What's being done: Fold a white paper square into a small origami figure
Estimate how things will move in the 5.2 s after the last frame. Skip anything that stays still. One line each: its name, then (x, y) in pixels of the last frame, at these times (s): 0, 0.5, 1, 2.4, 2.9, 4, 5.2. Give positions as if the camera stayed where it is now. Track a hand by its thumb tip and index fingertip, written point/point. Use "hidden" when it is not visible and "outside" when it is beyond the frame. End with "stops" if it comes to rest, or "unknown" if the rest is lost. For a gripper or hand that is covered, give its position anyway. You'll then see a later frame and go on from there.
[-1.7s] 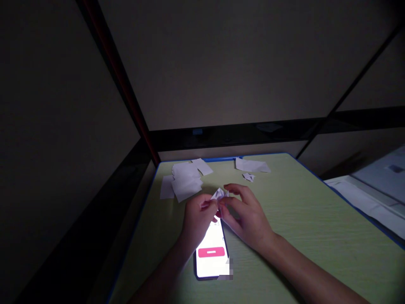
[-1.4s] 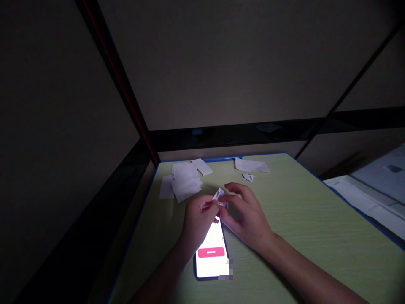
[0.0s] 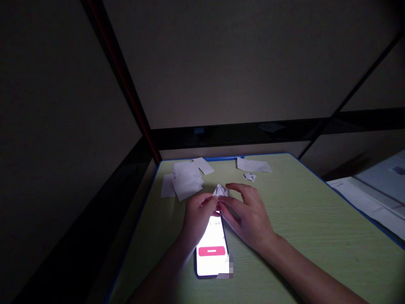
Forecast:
folded white origami paper: (220, 192) (218, 192) (222, 195) (224, 199) (224, 201) (222, 201) (224, 215)
left hand: (218, 199)/(222, 202) (216, 195)/(220, 198) (218, 198)/(222, 204) (229, 208)/(227, 210) (227, 207)/(226, 210) (217, 198)/(219, 204) (220, 204)/(219, 211)
right hand: (224, 206)/(220, 201) (230, 204)/(224, 193) (224, 199)/(224, 202) (225, 196)/(228, 201) (225, 196)/(227, 201) (221, 201)/(226, 209) (225, 209)/(235, 217)

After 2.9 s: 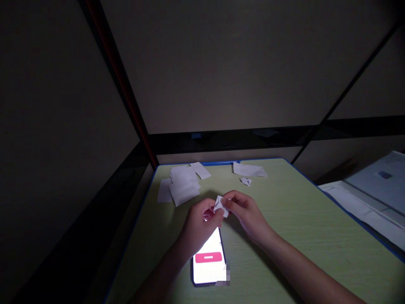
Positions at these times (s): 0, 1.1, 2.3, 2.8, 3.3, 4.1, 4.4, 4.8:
folded white origami paper: (221, 206) (219, 206) (221, 220) (222, 207) (216, 196) (219, 199) stops
left hand: (224, 212)/(224, 215) (214, 203)/(217, 209) (218, 209)/(216, 216) (221, 210)/(218, 219) (212, 202)/(216, 207) (217, 204)/(216, 213) (217, 203)/(217, 209) (211, 199)/(210, 194)
right hand: (222, 201)/(224, 206) (219, 206)/(223, 214) (223, 214)/(232, 222) (224, 201)/(230, 211) (230, 194)/(228, 192) (222, 202)/(220, 193) (222, 202)/(229, 193) (226, 203)/(225, 198)

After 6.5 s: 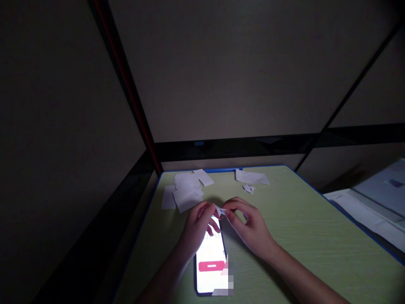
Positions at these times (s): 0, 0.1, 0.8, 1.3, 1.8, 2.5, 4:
left hand: (214, 205)/(217, 212) (214, 205)/(215, 209) (218, 209)/(218, 212) (222, 213)/(220, 219) (223, 211)/(223, 214) (218, 208)/(219, 211) (217, 211)/(217, 205)
right hand: (226, 211)/(223, 215) (229, 208)/(225, 212) (223, 212)/(225, 216) (225, 209)/(227, 205) (224, 212)/(224, 204) (225, 212)/(227, 213) (225, 213)/(221, 209)

